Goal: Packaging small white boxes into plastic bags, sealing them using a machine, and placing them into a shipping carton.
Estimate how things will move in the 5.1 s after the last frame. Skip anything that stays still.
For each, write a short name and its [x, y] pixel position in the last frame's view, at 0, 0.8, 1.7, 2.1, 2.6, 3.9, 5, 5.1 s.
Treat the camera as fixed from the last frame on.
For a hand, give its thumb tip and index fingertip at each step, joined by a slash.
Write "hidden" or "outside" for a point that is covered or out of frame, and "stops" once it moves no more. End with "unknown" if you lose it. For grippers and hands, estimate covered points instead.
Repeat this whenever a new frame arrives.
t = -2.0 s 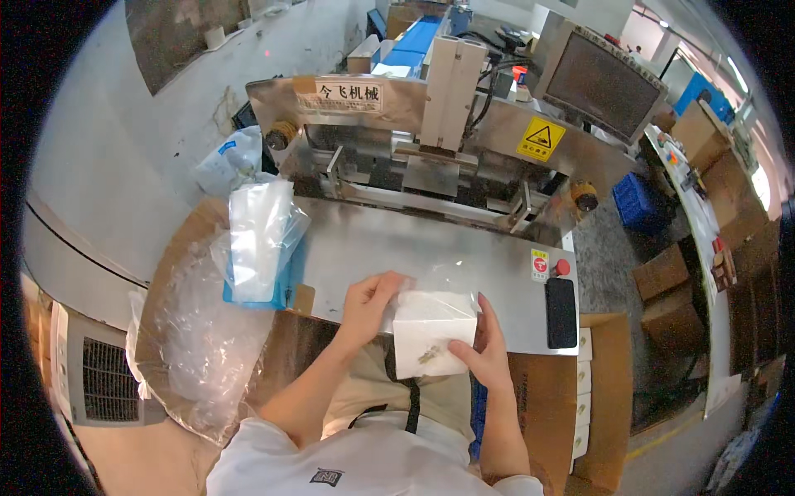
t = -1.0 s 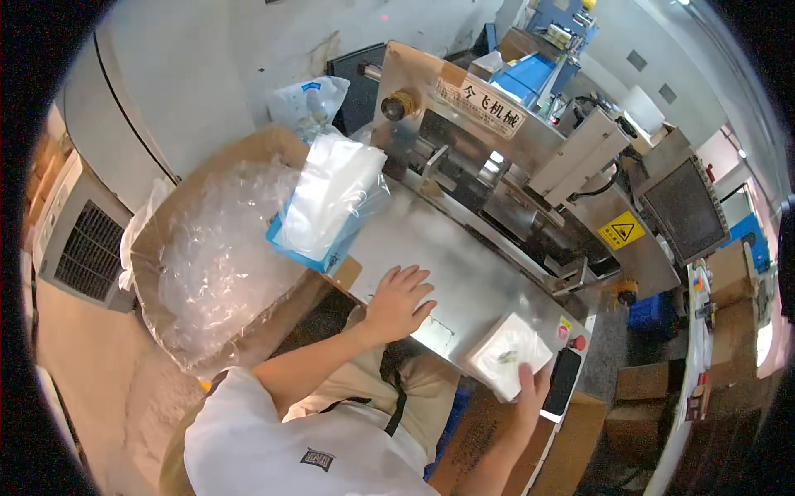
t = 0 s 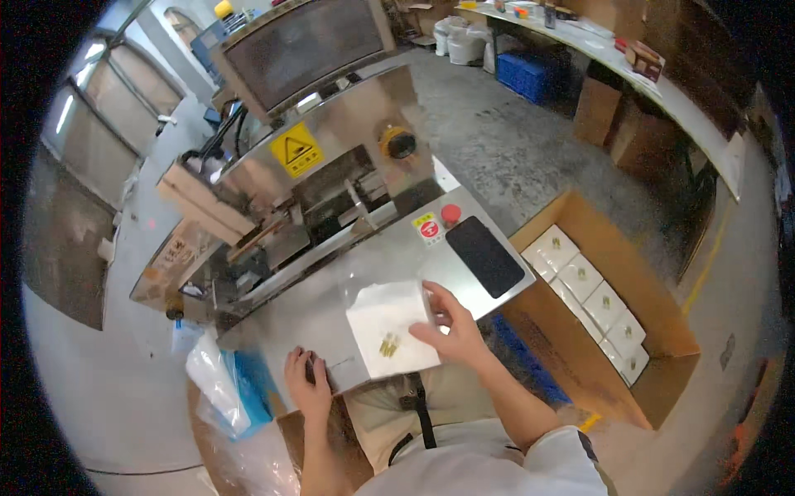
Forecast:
white box in clear plastic bag: [393, 330] [444, 78] hidden hidden hidden hidden hidden hidden
clear plastic bag: hidden hidden hidden hidden [223, 383] [346, 400] [221, 423] hidden
left hand: [322, 364]/[312, 356] [392, 367]/[361, 330] [403, 357]/[373, 325] [377, 345]/[367, 332] [221, 398]/[208, 397] [298, 396]/[307, 396] [208, 407]/[205, 405] [213, 382]/[204, 384]
right hand: [417, 331]/[430, 286] [461, 76]/[481, 79] [424, 95]/[422, 95] [449, 160]/[440, 152] [451, 343]/[448, 329] [370, 356]/[368, 346] [403, 351]/[402, 345] [401, 359]/[399, 352]

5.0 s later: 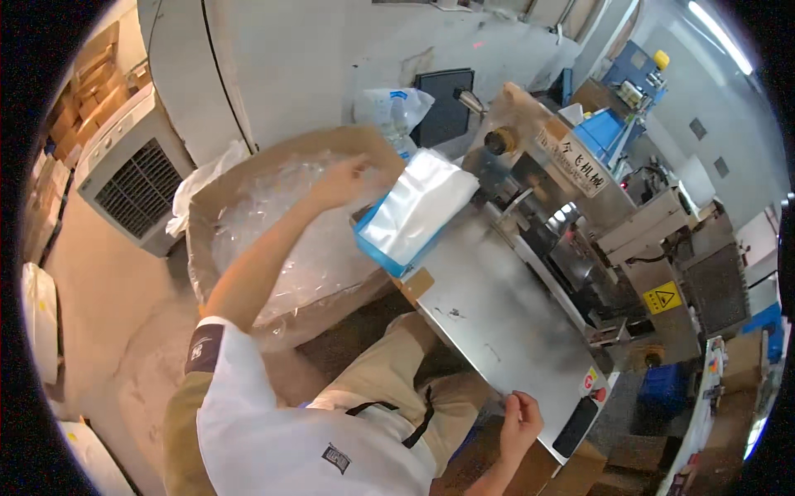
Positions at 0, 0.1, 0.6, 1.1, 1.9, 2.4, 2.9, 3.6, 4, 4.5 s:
clear plastic bag: [419, 205] [420, 206] [454, 197] [483, 395] [482, 399] [496, 356] [539, 289] [546, 285] [536, 285] [533, 290]
left hand: [385, 178]/[374, 166] [416, 183]/[401, 164] [452, 182]/[455, 178] [482, 392]/[476, 390] [481, 384]/[480, 376] [499, 321]/[489, 316] [558, 259]/[549, 256] [556, 275]/[562, 254] [513, 331]/[514, 298] [520, 346]/[522, 312]
right hand: [517, 400]/[519, 395] [512, 400]/[514, 396] [518, 404]/[532, 393] [521, 398]/[524, 400] [504, 423]/[503, 416] [533, 373]/[528, 373] [575, 297]/[571, 303] [566, 286]/[575, 277] [561, 276]/[570, 276] [556, 268]/[569, 261]

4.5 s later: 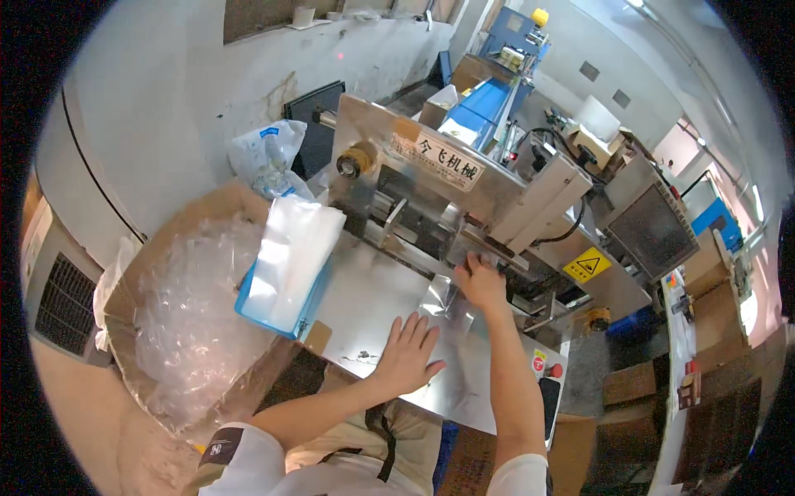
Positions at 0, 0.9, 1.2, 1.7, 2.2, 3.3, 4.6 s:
white box with gold logo: hidden hidden [457, 302] [457, 302] [457, 302] [505, 402] [495, 390]
clear plastic bag: [447, 298] [459, 295] [462, 292] [459, 302] [459, 302] [513, 395] [505, 387]
left hand: [448, 363]/[438, 329] [450, 363]/[439, 330] [447, 357]/[422, 311] [432, 341]/[419, 310] [432, 341]/[416, 306] [422, 390]/[416, 358] [413, 367]/[410, 358]
right hand: [464, 270]/[476, 257] [481, 253]/[492, 243] [481, 258]/[492, 249] [450, 431]/[444, 407] [472, 397]/[471, 380] [507, 412]/[548, 378] [495, 399]/[517, 395]

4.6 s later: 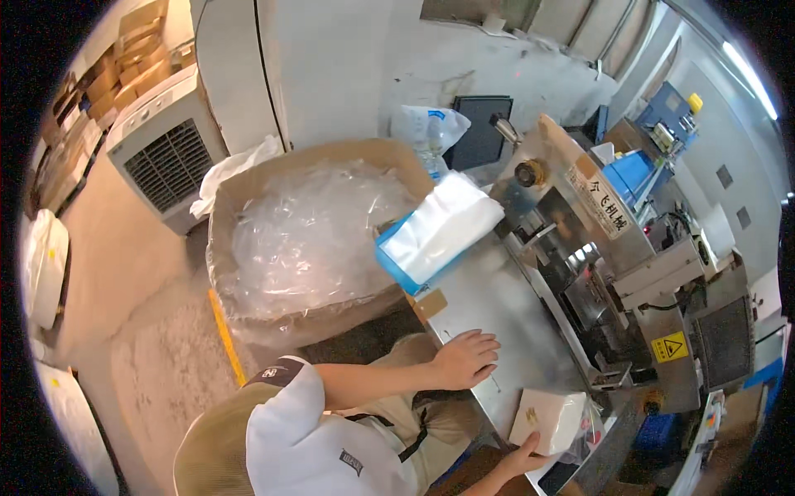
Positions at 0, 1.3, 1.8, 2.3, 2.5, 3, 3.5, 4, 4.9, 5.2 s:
white box with gold logo: [548, 422] [546, 421] [547, 418] [547, 416] [505, 421] [479, 440] [496, 451] [508, 445] [507, 464] [498, 462]
clear plastic bag: [558, 423] [553, 425] [555, 421] [556, 417] [506, 422] [483, 440] [503, 451] [516, 442] [514, 462] [506, 459]
left hand: [495, 367]/[497, 359] [491, 365]/[494, 358] [491, 363]/[492, 358] [490, 367]/[492, 359] [496, 388]/[509, 366] [486, 414]/[498, 395] [485, 443]/[502, 404] [495, 436]/[513, 397] [503, 449]/[514, 440] [493, 436]/[495, 426]
right hand: [540, 432]/[556, 440] [524, 434]/[551, 442] [521, 433]/[549, 440] [527, 429]/[547, 431] [523, 433]/[525, 420] [523, 450]/[518, 432] [539, 462]/[535, 456] [483, 459]/[527, 444] [475, 472]/[523, 457] [472, 473]/[520, 458]

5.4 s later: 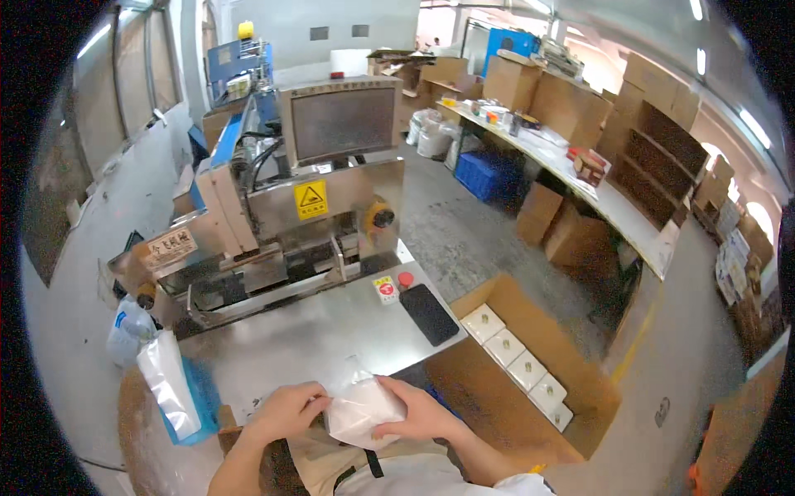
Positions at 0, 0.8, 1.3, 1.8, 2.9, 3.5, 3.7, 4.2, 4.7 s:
white box with gold logo: [366, 413] [372, 424] [388, 390] [368, 393] [464, 225] [395, 151] [363, 136] [330, 154] [330, 154]
clear plastic bag: [364, 407] [359, 417] [388, 385] [366, 385] [467, 221] [395, 150] [363, 135] [330, 154] [330, 154]
left hand: [332, 406]/[329, 404] [326, 439]/[319, 433] [271, 384]/[268, 375] [361, 393]/[338, 370] [324, 377]/[300, 358] [346, 401]/[333, 390] [318, 410]/[305, 398] [261, 383]/[258, 386] [159, 394]/[144, 399]
right hand: [382, 430]/[386, 377] [390, 436]/[384, 384] [402, 384]/[400, 368] [378, 394]/[381, 371] [482, 228]/[482, 233] [406, 149]/[407, 161] [369, 133]/[372, 142] [367, 167]/[368, 166] [405, 279]/[406, 280]

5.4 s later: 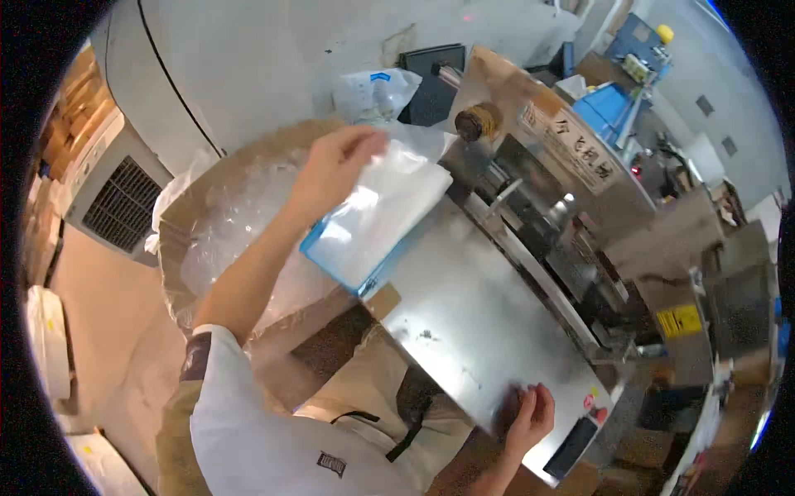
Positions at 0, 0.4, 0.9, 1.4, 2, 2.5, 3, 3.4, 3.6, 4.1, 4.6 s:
clear plastic bag: [400, 161] [450, 455] [445, 439] [452, 435] [462, 440] [470, 404] [531, 297] [534, 286] [541, 302] [532, 299] [534, 297]
left hand: [380, 145]/[380, 138] [436, 449]/[451, 442] [442, 409]/[442, 396] [449, 429]/[461, 417] [448, 439]/[446, 425] [459, 385]/[448, 369] [550, 264]/[532, 262] [559, 259]/[557, 250] [548, 284]/[552, 268] [503, 360]/[504, 325] [507, 360]/[509, 326]
right hand: [536, 395]/[542, 387] [472, 467]/[514, 454] [476, 457]/[484, 459] [473, 449]/[481, 449] [494, 448]/[496, 443] [510, 430]/[509, 423] [573, 313]/[569, 317] [573, 287]/[581, 278] [569, 293]/[583, 281] [561, 283]/[576, 270] [567, 278]/[582, 268]

